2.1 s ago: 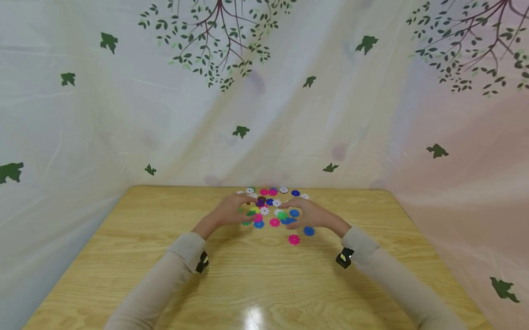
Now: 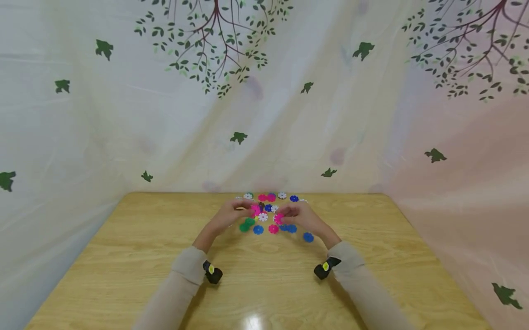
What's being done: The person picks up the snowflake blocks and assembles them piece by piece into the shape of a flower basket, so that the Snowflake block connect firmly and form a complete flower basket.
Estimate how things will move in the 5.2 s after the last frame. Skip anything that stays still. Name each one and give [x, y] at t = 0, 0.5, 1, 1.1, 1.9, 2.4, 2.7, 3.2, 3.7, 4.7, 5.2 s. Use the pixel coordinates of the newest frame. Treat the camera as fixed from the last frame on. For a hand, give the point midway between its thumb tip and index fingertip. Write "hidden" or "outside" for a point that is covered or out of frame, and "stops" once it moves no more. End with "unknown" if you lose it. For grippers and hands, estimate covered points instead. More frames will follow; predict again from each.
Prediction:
pink snowflake block: [255, 210] [256, 200] [256, 199] [256, 199] [257, 198] [258, 199] [258, 199] [252, 193] [246, 194] stops
pink snowflake block: [279, 218] [270, 199] [265, 196] [265, 196] [263, 200] [264, 200] [264, 199] [258, 196] [248, 201] stops
pink snowflake block: [274, 229] [274, 229] [274, 229] [274, 229] [274, 229] [274, 229] [274, 229] [274, 229] [274, 229] [268, 218] [260, 198]
left hand: [257, 209] [254, 198] [256, 197] [257, 196] [260, 198] [261, 198] [260, 198] [255, 192] [249, 194] stops
right hand: [279, 216] [272, 195] [267, 195] [267, 194] [269, 196] [270, 197] [269, 198] [262, 197] [270, 222] [268, 218] [261, 199]

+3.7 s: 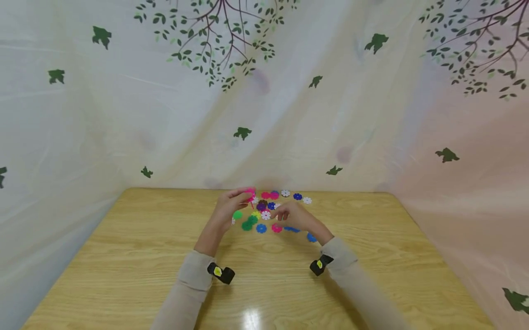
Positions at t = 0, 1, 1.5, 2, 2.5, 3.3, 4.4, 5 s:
pink snowflake block: [277, 228] [272, 217] [264, 197] [263, 197] [263, 197] [263, 196] [246, 200] [242, 201]
right hand: [274, 221] [272, 217] [266, 197] [266, 198] [266, 199] [265, 196] [264, 223] [265, 229]

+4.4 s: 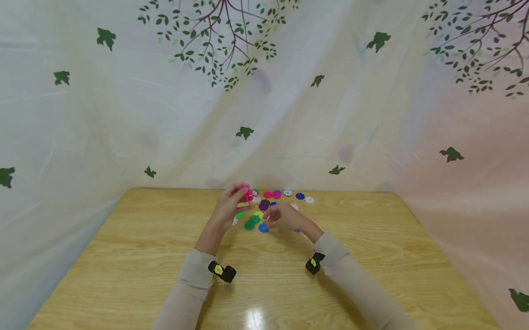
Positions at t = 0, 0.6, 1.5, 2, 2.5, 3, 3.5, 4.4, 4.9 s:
blue snowflake block: [264, 228] [267, 228] [263, 199] [262, 197] [263, 196] [265, 194] [255, 193] [250, 203] [250, 204]
left hand: [249, 188] [250, 189] [255, 196] [256, 196] [256, 195] [260, 192] [252, 189] stops
right hand: [266, 223] [268, 229] [265, 197] [265, 198] [265, 197] [266, 195] [268, 204] [287, 221] [281, 211]

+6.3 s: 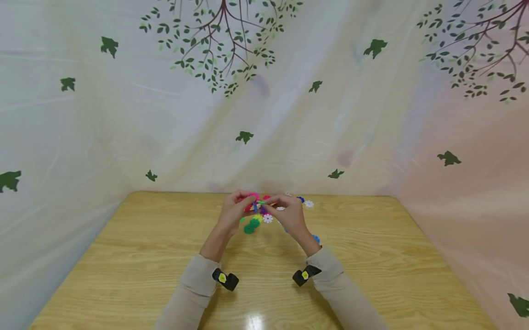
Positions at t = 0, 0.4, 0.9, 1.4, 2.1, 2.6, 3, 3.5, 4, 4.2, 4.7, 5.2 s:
blue snowflake block: [316, 240] [316, 240] [316, 240] [316, 240] [316, 240] [314, 238] [295, 224] [265, 203] [261, 199] [261, 199] [263, 201] [259, 197]
left hand: [257, 197] [258, 195] [259, 196] [259, 198] [252, 196] [254, 197] [254, 196] [253, 196] [253, 193] [254, 193] [255, 194] [250, 187]
right hand: [265, 205] [264, 204] [266, 204] [263, 209] [300, 235] [312, 241] [293, 226] [266, 202] [264, 199] stops

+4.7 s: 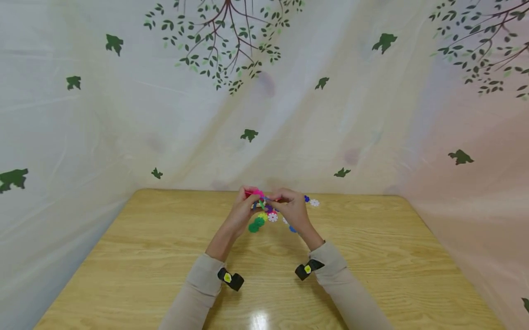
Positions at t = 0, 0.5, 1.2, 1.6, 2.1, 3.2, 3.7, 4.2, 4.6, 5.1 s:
blue snowflake block: [267, 200] [263, 196] [254, 202] [253, 203] [253, 204] hidden hidden hidden hidden hidden
blue snowflake block: [303, 230] [303, 230] [303, 230] [303, 230] [302, 228] [266, 198] stops
right hand: [269, 200] [267, 198] [274, 204] [300, 221] [302, 230] [269, 198] stops

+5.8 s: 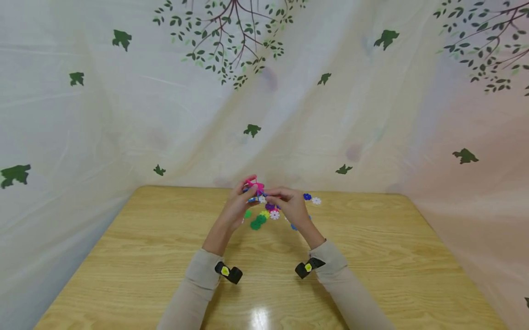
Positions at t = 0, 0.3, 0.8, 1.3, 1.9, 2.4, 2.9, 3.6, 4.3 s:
pink snowflake block: [258, 186] [256, 186] [244, 180] [250, 180] [253, 183] [254, 186] [258, 186] stops
white snowflake block: [274, 214] [274, 214] [274, 214] [273, 213] [274, 213] [269, 189] [266, 190] [265, 188] [262, 192]
right hand: [267, 195] [267, 196] [274, 209] [275, 215] [277, 212] [272, 189] [269, 191] [269, 191] [267, 196]

